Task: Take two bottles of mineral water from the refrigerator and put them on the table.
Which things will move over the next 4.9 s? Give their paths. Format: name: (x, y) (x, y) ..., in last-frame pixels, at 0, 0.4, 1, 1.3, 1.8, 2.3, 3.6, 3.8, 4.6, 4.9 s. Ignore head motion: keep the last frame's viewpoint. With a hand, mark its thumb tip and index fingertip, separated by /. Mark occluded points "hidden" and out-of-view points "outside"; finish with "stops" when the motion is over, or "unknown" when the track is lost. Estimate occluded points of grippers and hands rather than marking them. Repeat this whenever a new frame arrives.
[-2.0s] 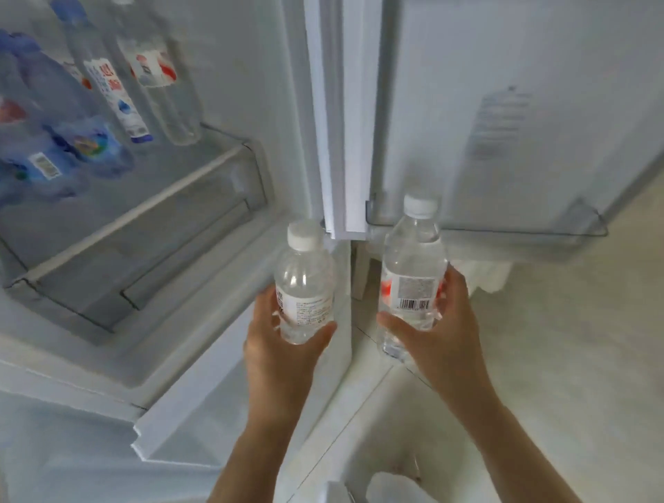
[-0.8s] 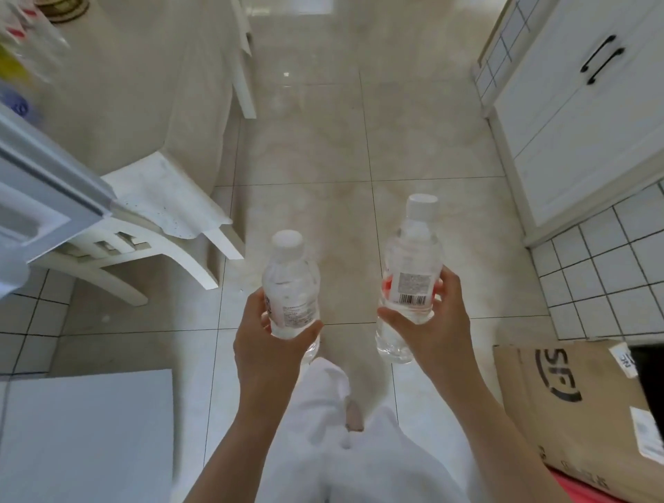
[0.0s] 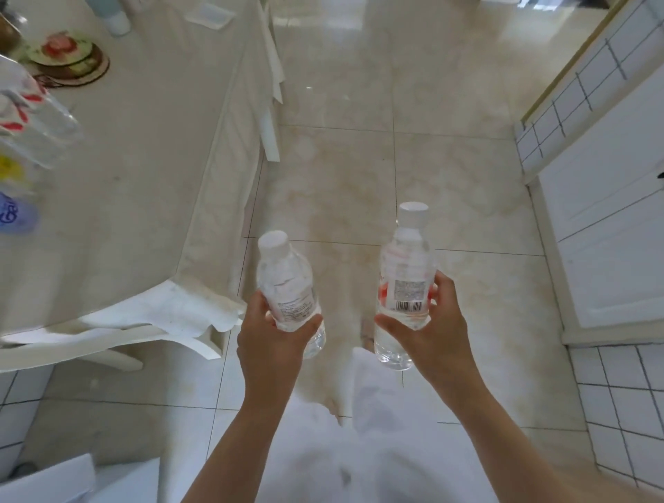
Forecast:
clear white-capped water bottle with red and white label: (289, 294) (283, 165) (148, 99) (83, 87) (39, 102) (46, 123) stops
clear white-capped water bottle with red and white label: (404, 287) (371, 139) (219, 58) (149, 49) (75, 55) (62, 91) stops
left hand: (324, 318)/(284, 294) (313, 186)/(276, 177) (184, 110)/(145, 107) (124, 93)/(80, 92) (72, 100)/(33, 112) (70, 118)/(29, 125) (87, 142)/(51, 151) (94, 139)/(68, 145) (279, 156)/(266, 145) (347, 205)/(334, 200)
right hand: (376, 321)/(415, 272) (355, 171)/(373, 133) (218, 86)/(219, 51) (154, 77)/(149, 40) (99, 81)/(73, 50) (80, 108)/(53, 85) (107, 113)/(93, 98) (116, 105)/(103, 94) (251, 114)/(236, 122) (311, 159)/(295, 174)

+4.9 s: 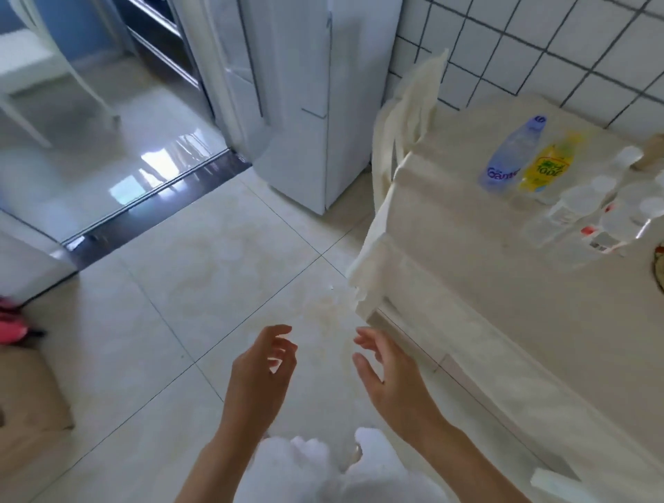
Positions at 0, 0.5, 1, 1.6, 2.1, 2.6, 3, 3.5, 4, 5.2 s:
left hand: (289, 353)/(296, 336) (47, 363)/(45, 349) (48, 245)/(52, 234) (65, 124)/(65, 113) (105, 35)/(107, 24) outside outside outside outside outside
right hand: (354, 352)/(353, 328) (133, 318)/(139, 300) (105, 223)/(112, 211) (102, 90)/(110, 86) (133, 21)/(141, 19) outside outside outside outside outside

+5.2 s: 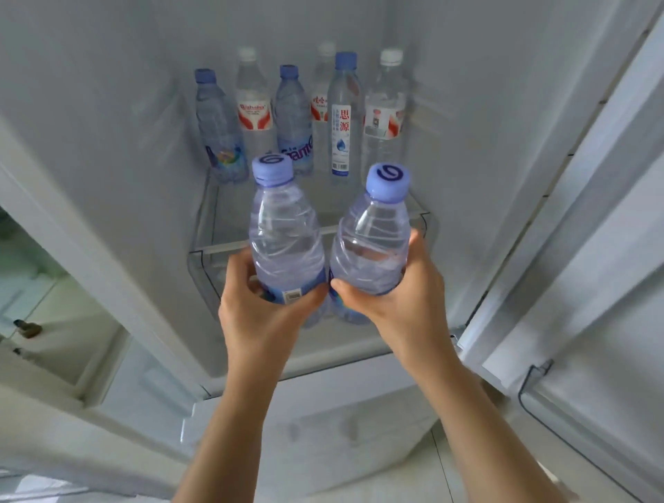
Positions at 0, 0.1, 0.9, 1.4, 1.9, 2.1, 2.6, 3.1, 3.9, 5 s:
blue-tinted Ganten water bottle: (287, 241) (299, 280) outside hidden hidden hidden hidden hidden outside outside
blue-tinted Ganten water bottle: (370, 244) (383, 291) outside hidden hidden hidden hidden hidden outside outside
left hand: (329, 287)/(278, 270) (339, 332)/(288, 303) outside unknown
right hand: (334, 287)/(375, 238) (341, 329)/(386, 283) outside unknown

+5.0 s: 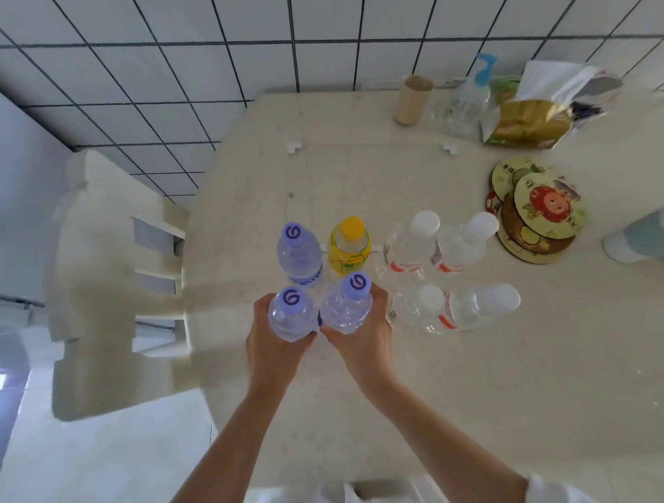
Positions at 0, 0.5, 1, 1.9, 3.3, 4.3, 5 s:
blue-tinted Ganten water bottle: (293, 314) (287, 300) (286, 298) (302, 335) hidden hidden hidden
blue-tinted Ganten water bottle: (345, 304) (337, 300) (336, 298) (351, 332) hidden hidden hidden
left hand: (321, 326)/(282, 303) (316, 318)/(286, 297) (318, 312)/(288, 288) (321, 458)/(317, 441) outside outside outside
right hand: (322, 321)/(341, 309) (317, 314)/(339, 294) (315, 315)/(343, 290) (366, 456)/(363, 425) outside outside outside

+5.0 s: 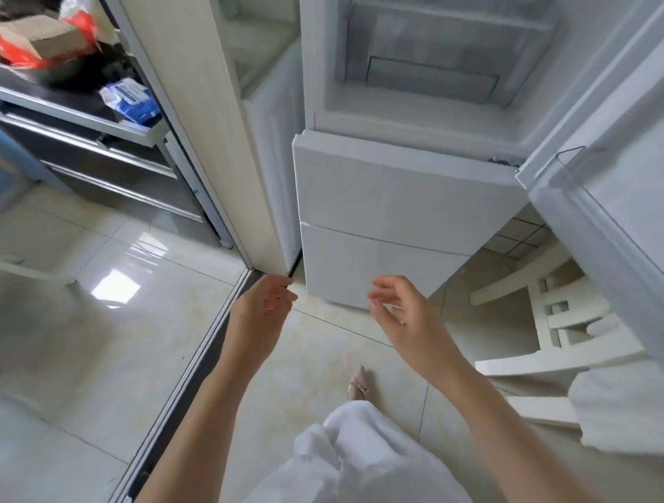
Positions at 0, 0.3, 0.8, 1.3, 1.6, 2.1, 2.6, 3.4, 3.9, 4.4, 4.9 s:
blue-capped Siyuan water bottle with white label: hidden outside outside outside outside outside outside (441, 54) (438, 255) outside outside
clear white-capped water bottle with red and white label: hidden outside outside outside outside outside outside (530, 77) (495, 324) outside outside
left hand: (283, 297)/(295, 285) (345, 193)/(355, 183) (429, 35)/(437, 21) outside outside outside outside (429, 60)/(421, 20) (417, 276)/(435, 229) outside outside
right hand: (370, 301)/(369, 284) (414, 189)/(418, 174) (487, 17)/(500, 8) outside outside outside outside (462, 49)/(521, 42) (438, 289)/(505, 311) outside outside

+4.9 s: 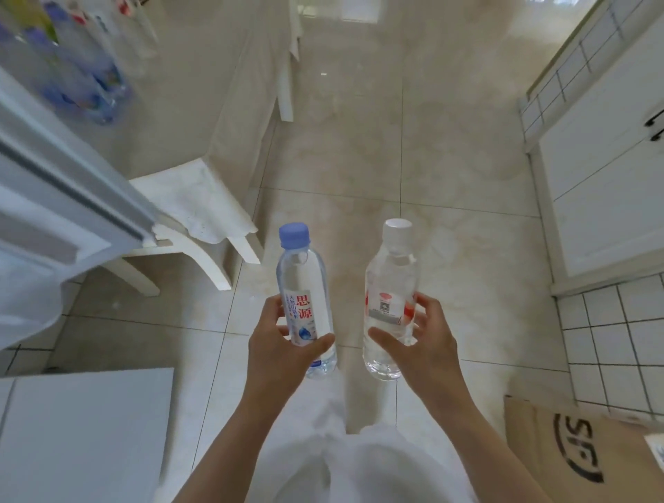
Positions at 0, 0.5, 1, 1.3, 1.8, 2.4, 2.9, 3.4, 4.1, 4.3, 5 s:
blue-capped Siyuan water bottle with white label: (305, 299) (320, 137) (321, 54) (292, 39) (185, 1) (145, 20) stops
clear white-capped water bottle with red and white label: (390, 300) (377, 134) (368, 18) outside outside outside outside outside stops
left hand: (331, 339)/(299, 303) (343, 174)/(313, 149) (349, 82)/(317, 68) (322, 60)/(287, 48) (217, 22)/(185, 7) (165, 26)/(144, 25) (164, 24)/(134, 17) (168, 36)/(131, 9) (171, 41)/(162, 36) (184, 38)/(176, 36) (339, 69)/(333, 57)
right hand: (367, 332)/(402, 294) (360, 163)/(387, 141) (363, 50)/(374, 28) (333, 22)/(336, 5) outside (178, 2)/outside (173, 16)/outside (176, 19)/outside (186, 16)/(175, 8) (204, 20)/(195, 18) (315, 33)/(307, 37)

